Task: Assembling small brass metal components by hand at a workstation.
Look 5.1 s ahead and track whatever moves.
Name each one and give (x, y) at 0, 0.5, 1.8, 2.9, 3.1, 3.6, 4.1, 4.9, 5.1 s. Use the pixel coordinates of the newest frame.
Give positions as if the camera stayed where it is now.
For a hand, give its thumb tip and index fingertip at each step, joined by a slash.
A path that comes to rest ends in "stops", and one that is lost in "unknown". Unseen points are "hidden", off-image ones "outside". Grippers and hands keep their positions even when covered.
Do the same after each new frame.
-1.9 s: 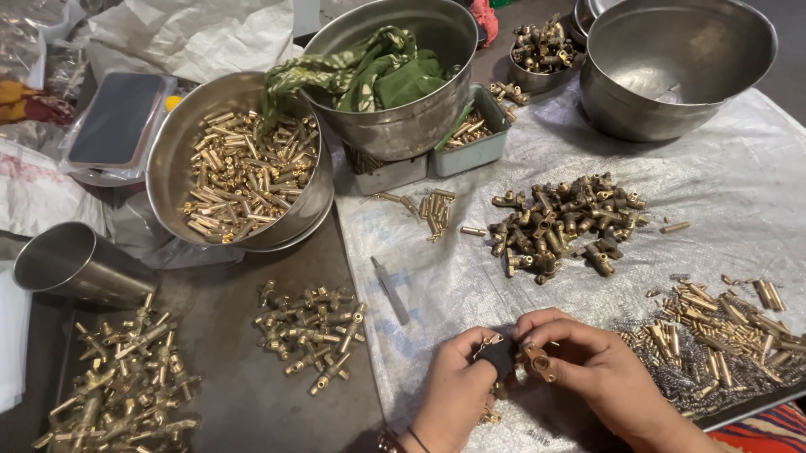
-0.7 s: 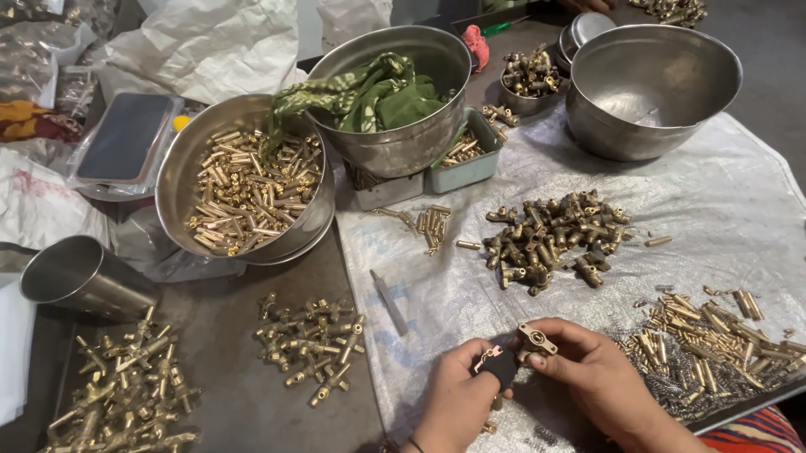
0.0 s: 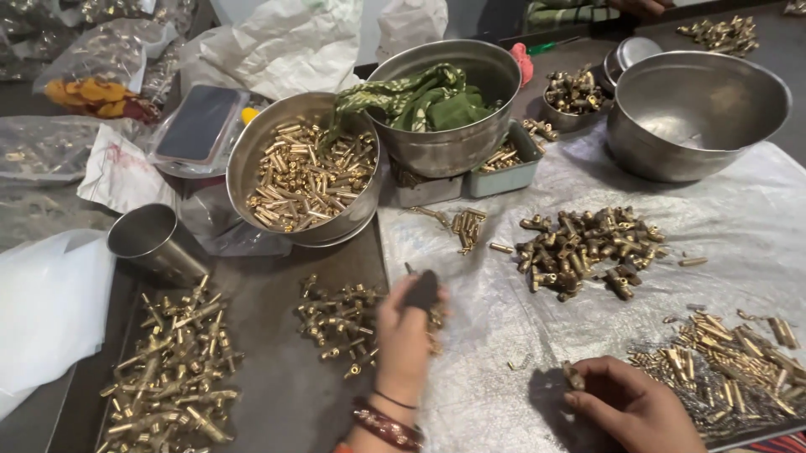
brass valve body: (573, 376) (591, 358) (539, 371) (549, 384) (548, 382) (535, 366) (542, 375) (544, 368) (542, 368)
left hand: (427, 290)/(440, 284) (370, 312)/(344, 277) (540, 390)/(554, 360) (573, 402)/(595, 388) (572, 403)/(596, 387) (547, 389)/(565, 368) (547, 395)/(560, 380) (542, 397)/(566, 379) (544, 395)/(567, 376)
right hand: (573, 393)/(573, 372) (595, 378)/(591, 356) (567, 374)/(564, 359) (752, 337)/(758, 325) (754, 341)/(756, 330) (720, 318)/(726, 308) (717, 325)/(731, 322) (591, 384)/(580, 369) (590, 379)/(580, 362)

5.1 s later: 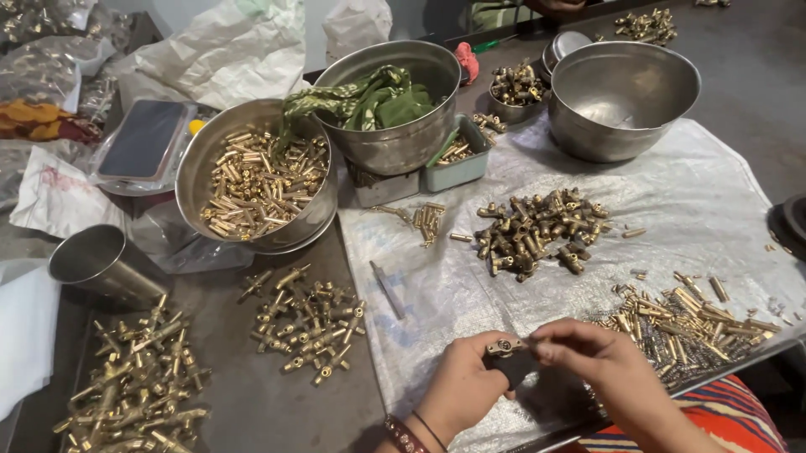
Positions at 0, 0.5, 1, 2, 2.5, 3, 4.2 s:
brass valve body: (504, 347) (513, 362) (520, 372) (476, 346) (490, 349) hidden hidden
brass valve body: (570, 260) (570, 260) (570, 260) (570, 260) (570, 260) (565, 257) (493, 338)
left hand: (507, 373)/(527, 352) (513, 384)/(531, 368) (521, 355)/(530, 379) (466, 311)/(492, 348) (477, 337)/(494, 355) (500, 338)/(504, 361) (491, 363)/(508, 335)
right hand: (548, 353)/(539, 339) (539, 346)/(525, 339) (565, 333)/(561, 320) (530, 346)/(533, 330) (504, 361)/(505, 344) (554, 277)/(555, 264) (535, 349)/(525, 329)

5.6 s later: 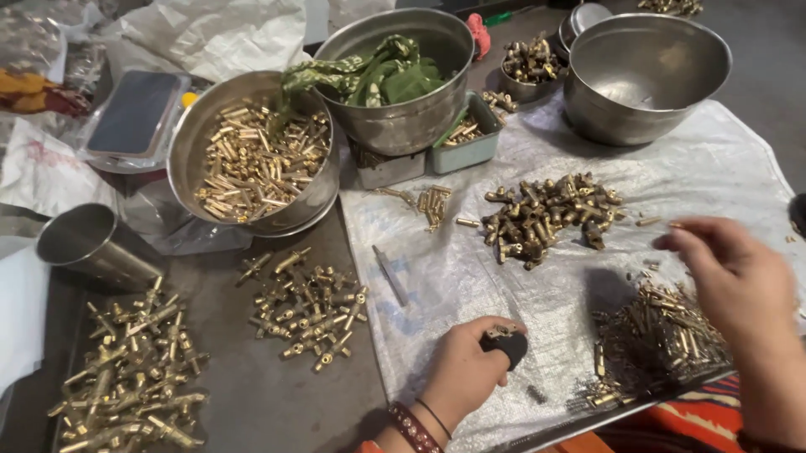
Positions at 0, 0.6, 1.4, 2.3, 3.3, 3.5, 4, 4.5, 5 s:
brass valve body: (500, 333) (503, 337) (516, 355) hidden (493, 343) hidden hidden hidden hidden
brass valve body: (592, 235) (592, 235) (592, 235) (592, 235) (592, 235) (592, 235) (592, 242) (496, 332) (499, 331)
small brass spindle: (664, 239) (521, 328) hidden hidden hidden hidden hidden hidden hidden
left hand: (513, 354)/(525, 340) (513, 354)/(526, 331) (519, 338)/(535, 352) (507, 332)/(514, 355) (486, 319)/(505, 345) (495, 330)/(508, 353) (508, 331)/(518, 360) (515, 347)/(519, 330) (511, 349)/(520, 333)
right hand: (678, 243)/(671, 233) (539, 319)/(525, 308) (558, 316)/(549, 299) (599, 292)/(596, 275) (509, 357)/(511, 340) (513, 362)/(515, 348) (579, 251)/(583, 241) (586, 278)/(587, 270) (612, 337)/(603, 316)

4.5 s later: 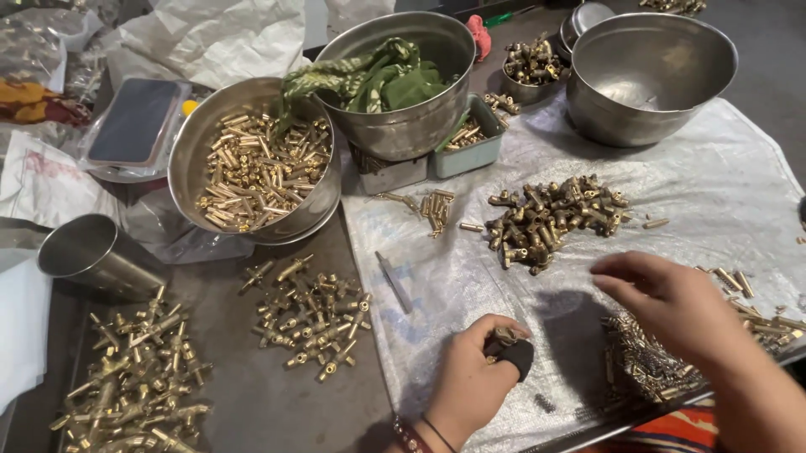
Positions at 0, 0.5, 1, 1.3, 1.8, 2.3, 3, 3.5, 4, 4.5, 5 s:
brass valve body: (502, 338) (506, 337) (506, 341) (505, 341) (519, 347) (515, 361) (513, 350) (518, 348) (519, 360) (522, 361) hidden
small brass spindle: hidden hidden hidden hidden hidden hidden hidden (660, 287) (535, 345) (543, 342) hidden
left hand: (522, 352)/(527, 335) (519, 354)/(528, 338) (522, 355)/(527, 340) (520, 358)/(531, 342) (523, 373)/(538, 356) (531, 377)/(538, 353) (525, 368)/(529, 353) (522, 369)/(532, 350) (530, 378)/(543, 352) (535, 385)/(551, 374) (510, 342)/(524, 352)
right hand: (595, 281)/(596, 273) (622, 342)/(612, 320) (613, 349)/(614, 326) (587, 337)/(590, 314) (563, 352)/(556, 331) (539, 364)/(535, 349) (709, 304)/(721, 301) (663, 302)/(671, 277) (548, 334)/(543, 324) (542, 354)/(540, 341) (691, 287)/(690, 273)

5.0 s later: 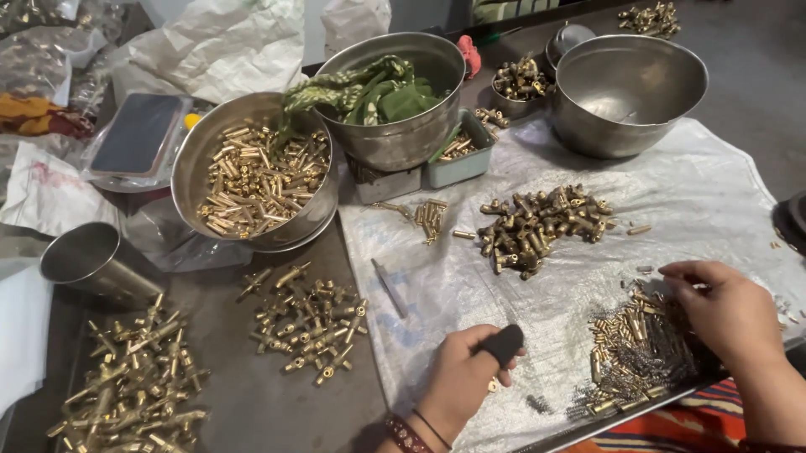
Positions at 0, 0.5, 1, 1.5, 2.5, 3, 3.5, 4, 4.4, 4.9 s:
left hand: (504, 342)/(518, 351) (507, 330)/(515, 344) (504, 327)/(515, 348) (495, 330)/(512, 353) (498, 329)/(511, 350) (493, 337)/(514, 351) (497, 328)/(516, 355) (494, 339)/(514, 355) (488, 320)/(508, 323) (479, 308)/(503, 310)
right hand: (674, 287)/(672, 274) (649, 278)/(651, 269) (645, 280)/(637, 270) (547, 352)/(537, 328) (515, 365)/(516, 344) (520, 372)/(513, 343) (517, 371)/(520, 353) (518, 374)/(522, 353) (522, 319)/(524, 301) (521, 306)/(515, 279)

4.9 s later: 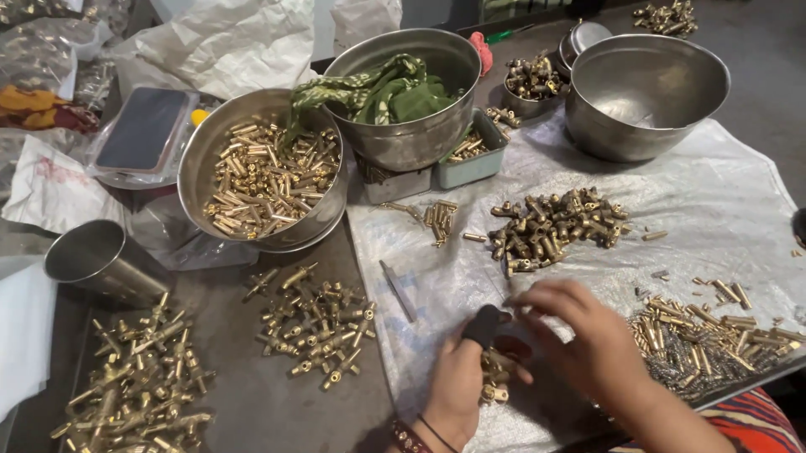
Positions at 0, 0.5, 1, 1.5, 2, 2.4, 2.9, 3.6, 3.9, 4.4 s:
brass valve body: (510, 311) (506, 337) (528, 347) (521, 360) (508, 345) (524, 361) (528, 368) (528, 373) (527, 371) (515, 365)
small brass spindle: hidden hidden hidden hidden hidden (646, 293) (542, 354) (538, 361) (538, 362) hidden
left hand: (491, 319)/(516, 322) (519, 345)/(524, 310) (536, 365)/(537, 347) (524, 380)/(530, 348) (514, 366)/(534, 343) (542, 371)/(538, 365) (540, 380)/(550, 362) (543, 390)/(551, 370) (542, 395)/(561, 359) (518, 342)/(531, 361)
right hand: (534, 318)/(529, 291) (640, 287)/(647, 279) (591, 321)/(579, 292) (551, 360)/(541, 347) (716, 293)/(725, 294) (651, 306)/(649, 289) (565, 353)/(547, 341) (548, 372)/(541, 354) (551, 371)/(539, 333) (685, 272)/(684, 261)

